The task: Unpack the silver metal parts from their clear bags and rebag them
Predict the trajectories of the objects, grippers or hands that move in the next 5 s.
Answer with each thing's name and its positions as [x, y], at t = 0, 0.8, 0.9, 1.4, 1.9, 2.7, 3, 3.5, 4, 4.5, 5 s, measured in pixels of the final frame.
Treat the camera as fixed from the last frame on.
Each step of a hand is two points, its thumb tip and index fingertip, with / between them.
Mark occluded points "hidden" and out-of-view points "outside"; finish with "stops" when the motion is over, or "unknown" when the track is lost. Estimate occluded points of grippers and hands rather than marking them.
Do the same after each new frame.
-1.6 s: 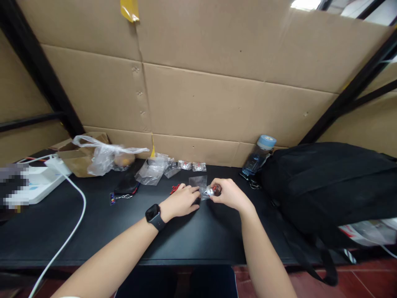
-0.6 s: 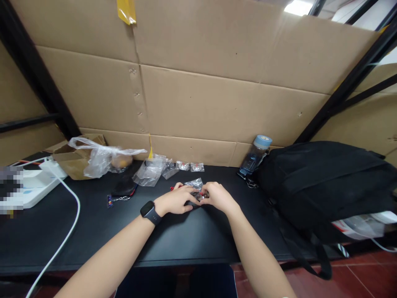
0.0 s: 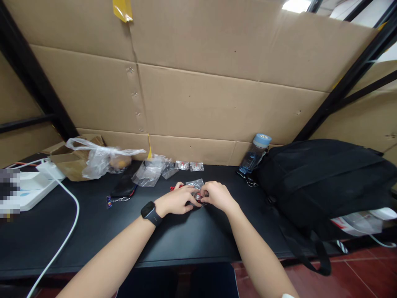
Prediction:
small clear plastic bag: [195, 186] [196, 189] [197, 191] [197, 187] [195, 182] [194, 177] [196, 174] [213, 169] stops
pair of silver discs with red centers: [199, 195] [197, 186] [197, 186] [197, 186] [195, 182] [194, 177] [198, 174] [213, 169] stops
silver metal disc: hidden hidden hidden hidden hidden hidden [212, 188] [212, 188] [212, 187] [211, 182] [204, 182]
left hand: [193, 207]/[202, 210] [192, 202]/[197, 202] [190, 199]/[198, 197] [190, 186]/[191, 188] [188, 183]/[191, 179] [186, 175]/[190, 177] [187, 175]/[189, 169] [180, 190]/[185, 187] [181, 191]/[185, 184] [178, 189]/[179, 188] [179, 190]/[178, 193]
right hand: [204, 201]/[204, 197] [197, 190]/[198, 178] [200, 190]/[198, 181] [201, 190]/[200, 188] [205, 184]/[199, 181] [198, 179]/[197, 175] [204, 176]/[204, 174] [218, 170]/[220, 169] [212, 195]/[210, 184] [210, 189]/[208, 180] [202, 191]/[200, 179]

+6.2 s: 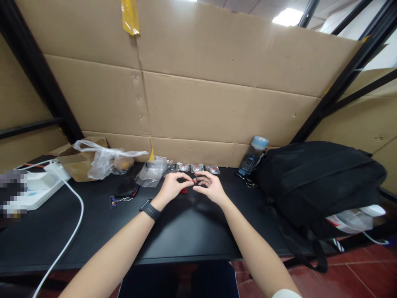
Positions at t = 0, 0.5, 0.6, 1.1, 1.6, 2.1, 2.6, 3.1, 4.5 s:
silver metal disc: [195, 180] [194, 180] [194, 179] [194, 178] [194, 188] [200, 202] stops
silver metal disc: hidden hidden hidden hidden hidden hidden [213, 188] [208, 180] [195, 181]
small red plastic piece: [192, 181] [191, 180] [191, 179] [191, 177] [194, 188] [201, 201] stops
small red plastic piece: hidden hidden hidden hidden hidden hidden [184, 188] [187, 179] [193, 181]
left hand: [193, 183]/[192, 183] [193, 180]/[194, 181] [192, 180]/[194, 181] [190, 178]/[191, 179] [191, 178]/[192, 174] [183, 191]/[190, 188] [184, 187]/[183, 188] [187, 179]/[186, 181] [192, 182]/[193, 182]
right hand: [195, 189]/[196, 175] [192, 190]/[194, 175] [192, 189]/[194, 174] [196, 182]/[195, 182] [197, 186]/[197, 187] [204, 200]/[205, 199] [215, 193]/[211, 186] [209, 187]/[207, 179] [193, 186]/[196, 185]

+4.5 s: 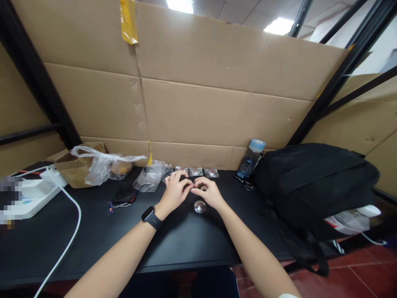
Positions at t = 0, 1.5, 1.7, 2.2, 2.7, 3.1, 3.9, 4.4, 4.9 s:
silver metal disc: [200, 207] [198, 208] [198, 184] [193, 185] [195, 187] [195, 185] [202, 179] [211, 187] [208, 201]
silver metal disc: [194, 185] [191, 188] [191, 186] [190, 185] [193, 187] [193, 185] [201, 181] [210, 188] [207, 203]
small clear plastic bag: [168, 171] [168, 171] [168, 171] [168, 171] [168, 171] [168, 171] [170, 172] [201, 193] [198, 190]
small red plastic piece: [200, 205] hidden [200, 184] [194, 185] [196, 184] [196, 184] [204, 179] [214, 186] [210, 200]
left hand: [191, 186]/[192, 186] [190, 187]/[190, 188] [189, 185]/[189, 186] [189, 183]/[189, 183] [192, 187]/[194, 187] [192, 188]/[198, 182] [171, 180]/[172, 181] [198, 206]/[200, 207] [189, 206]/[201, 208]
right hand: [192, 190]/[195, 189] [200, 207]/[198, 207] [202, 185]/[201, 186] [193, 186]/[195, 186] [197, 185]/[195, 179] [197, 185]/[197, 177] [203, 184]/[203, 173] [207, 193]/[206, 188] [208, 210]/[208, 204]

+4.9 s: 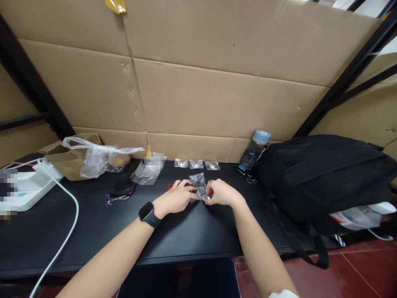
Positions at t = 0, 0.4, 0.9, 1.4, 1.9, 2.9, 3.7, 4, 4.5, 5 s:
silver metal disc: [208, 195] [201, 190] [199, 188] [197, 184] [199, 185] [195, 183] [194, 178] [194, 177] [215, 164] [210, 165]
silver metal disc: [207, 196] [199, 192] [198, 189] [197, 185] [199, 186] [195, 184] [194, 179] [194, 178] [215, 165] [210, 165]
small clear plastic bag: [198, 185] [195, 185] [194, 185] [196, 188] [199, 188] [195, 183] [194, 178] [194, 178] [214, 164] [210, 165]
small red plastic piece: [210, 193] [204, 189] hidden hidden hidden hidden [195, 176] [195, 175] hidden hidden
left hand: [189, 199]/[201, 201] [187, 198]/[201, 203] [185, 199]/[201, 203] [184, 198]/[198, 203] [192, 190]/[192, 190] [189, 188]/[192, 185] [187, 177]/[189, 176] [187, 177]/[188, 176] [179, 180]/[184, 178] [184, 189]/[188, 183]
right hand: [208, 203]/[208, 197] [201, 198]/[202, 191] [201, 193]/[200, 184] [199, 183]/[197, 174] [206, 189]/[203, 183] [200, 187]/[198, 183] [199, 176]/[199, 173] [196, 181]/[199, 180] [217, 165]/[218, 166] [209, 167]/[212, 163]

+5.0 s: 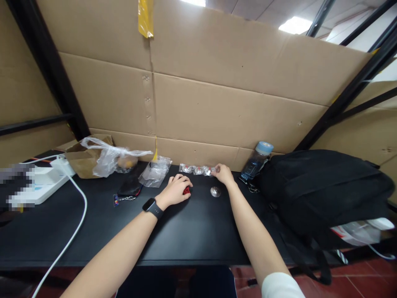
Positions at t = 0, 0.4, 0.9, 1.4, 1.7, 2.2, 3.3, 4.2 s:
silver metal disc: [215, 191] [215, 190] [216, 191] [216, 191] [215, 187] [198, 181] [201, 189] [206, 186]
small red plastic piece: hidden hidden [195, 185] [194, 183] [195, 181] [195, 180] hidden [205, 186]
left hand: [189, 194]/[193, 188] [190, 192]/[192, 195] [195, 186]/[197, 187] [195, 183]/[195, 184] [195, 182]/[195, 184] [195, 182]/[197, 182] [196, 191]/[198, 188] [186, 187]/[191, 189]
right hand: [213, 174]/[215, 170] [216, 198]/[214, 189] [219, 194]/[215, 186] [218, 197]/[216, 189] [216, 194]/[214, 186] [198, 189]/[198, 176] [203, 183]/[202, 186] [217, 198]/[215, 188]

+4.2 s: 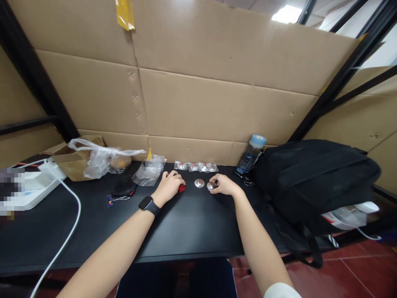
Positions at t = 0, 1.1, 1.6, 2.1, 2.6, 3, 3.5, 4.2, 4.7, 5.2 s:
silver metal disc: [212, 185] [192, 176] [192, 176] [191, 177] [191, 177] [191, 178] [191, 178] [191, 178] [191, 182] [192, 188]
small red plastic piece: [182, 186] [188, 177] [188, 177] [189, 177] [188, 177] [188, 177] [189, 177] [189, 177] [193, 181] [195, 187]
left hand: [180, 185]/[186, 186] [189, 178]/[190, 178] [189, 178]/[191, 179] [191, 179]/[192, 177] [190, 181]/[191, 178] [188, 178]/[189, 179] [188, 178]/[189, 179] [188, 177]/[189, 178] [187, 175]/[191, 172] [187, 180]/[192, 178]
right hand: [212, 193]/[210, 184] [191, 184]/[193, 172] [191, 184]/[194, 172] [191, 184]/[194, 172] [191, 185]/[193, 173] [190, 185]/[193, 174] [190, 187]/[194, 178] [194, 179]/[193, 178] [196, 181]/[194, 181] [199, 184]/[198, 185]

